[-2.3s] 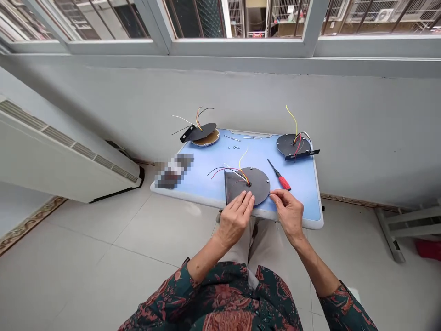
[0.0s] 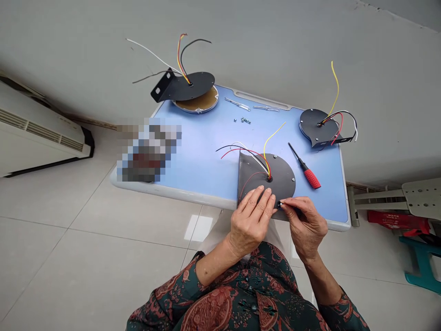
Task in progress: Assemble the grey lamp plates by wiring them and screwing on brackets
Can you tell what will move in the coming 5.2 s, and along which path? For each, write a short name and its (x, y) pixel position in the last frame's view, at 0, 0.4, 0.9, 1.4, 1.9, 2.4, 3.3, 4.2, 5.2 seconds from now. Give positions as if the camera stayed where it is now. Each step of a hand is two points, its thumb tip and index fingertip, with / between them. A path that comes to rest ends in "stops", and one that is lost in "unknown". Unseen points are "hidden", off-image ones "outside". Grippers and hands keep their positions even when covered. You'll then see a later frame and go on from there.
red-handled screwdriver: (306, 170) (306, 170) (306, 170) (306, 170) (306, 170) (306, 170) (307, 171) (336, 213) (332, 208)
left hand: (274, 210)/(277, 197) (274, 208)/(275, 196) (270, 206)/(280, 198) (274, 205)/(284, 201) (276, 205)/(284, 200) (276, 206)/(285, 202) (280, 204)/(287, 202) (278, 204)/(284, 204) (275, 203)/(283, 203)
right hand: (282, 204)/(283, 202) (281, 205)/(281, 204) (282, 204)/(279, 204) (286, 204)/(281, 204) (288, 204)/(281, 203) (286, 204)/(281, 205) (311, 180)/(311, 174) (349, 215)/(347, 213) (344, 205)/(343, 208)

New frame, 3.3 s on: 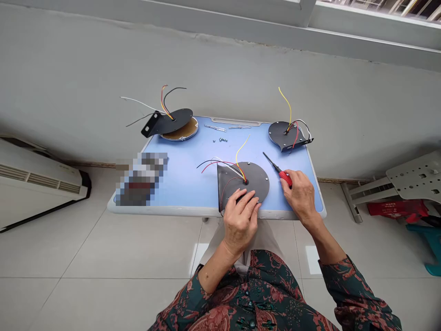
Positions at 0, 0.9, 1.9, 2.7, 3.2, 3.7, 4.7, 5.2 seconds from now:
red-handled screwdriver: (280, 172) (299, 200) (288, 194) (284, 196) (280, 201) (268, 205) (267, 187) (265, 186)
right hand: (284, 179)/(284, 174) (307, 199)/(307, 199) (294, 190)/(295, 193) (290, 193)/(291, 195) (288, 201)/(288, 202) (274, 205)/(282, 215) (263, 186)/(269, 184) (261, 174)/(274, 176)

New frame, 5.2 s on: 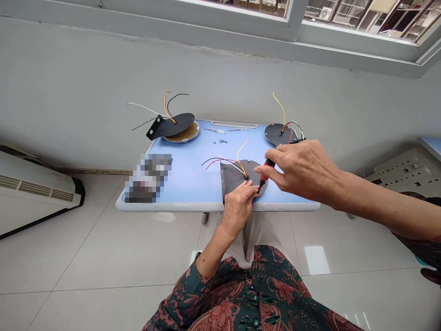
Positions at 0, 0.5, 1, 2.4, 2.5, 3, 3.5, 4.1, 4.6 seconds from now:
red-handled screwdriver: (265, 177) (262, 174) (264, 173) (284, 155) (283, 156) (282, 154) (282, 155) (276, 151) (278, 151)
left hand: (254, 191)/(261, 193) (255, 191)/(261, 192) (254, 190)/(261, 193) (260, 177)/(269, 172) (260, 176)/(269, 172) (262, 173)/(269, 172) stops
right hand: (261, 165)/(272, 169) (259, 165)/(266, 166) (263, 168)/(264, 169) (282, 146)/(288, 152) (281, 146)/(288, 153) (280, 145)/(288, 152) (279, 145)/(285, 151) (270, 144)/(277, 146) (275, 141)/(283, 146)

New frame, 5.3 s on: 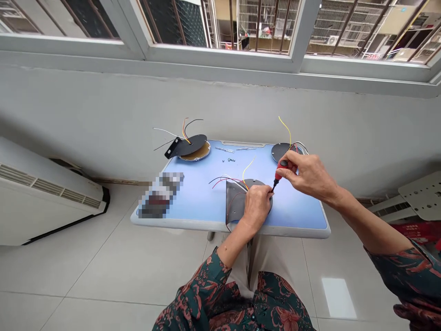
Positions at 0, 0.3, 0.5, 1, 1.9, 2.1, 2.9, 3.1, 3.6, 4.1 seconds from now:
red-handled screwdriver: (279, 175) (277, 160) (268, 157) (263, 161) (259, 157) (255, 158) (257, 157) (257, 159) (258, 158) (254, 159)
left hand: (270, 193)/(273, 196) (257, 183)/(265, 177) (248, 176)/(256, 174) (249, 179)/(257, 178) (250, 178)/(255, 179) (255, 176)/(256, 176) stops
right hand: (279, 170)/(282, 172) (280, 149)/(283, 155) (272, 147)/(276, 152) (265, 152)/(269, 157) (258, 149)/(263, 154) (250, 149)/(261, 155) (258, 152)/(257, 153) (256, 150)/(259, 151) (256, 149)/(266, 154) (251, 148)/(269, 154)

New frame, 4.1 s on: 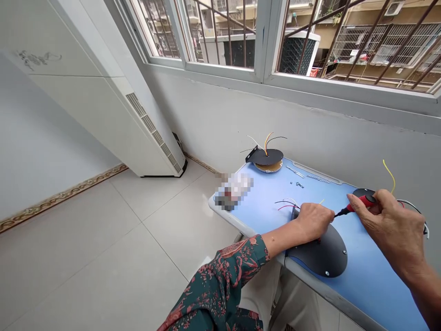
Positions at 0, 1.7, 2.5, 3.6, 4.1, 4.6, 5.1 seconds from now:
grey lamp plate with wires and bracket: (318, 246) (322, 240) (330, 237) stops
red-handled screwdriver: (350, 208) (373, 277) (398, 280) (399, 275) (374, 267) (378, 268) (364, 268)
left hand: (326, 220)/(328, 223) (301, 226)/(301, 220) (290, 183)/(293, 186) (342, 252)/(345, 260) (364, 253)/(350, 242) (347, 243)/(347, 247) (340, 265)/(333, 266)
right hand: (352, 195)/(376, 212) (348, 246)/(348, 251) (365, 245)/(364, 249) (375, 256)/(368, 251) (352, 252)/(347, 251) (355, 257)/(352, 261) (346, 259)/(345, 263)

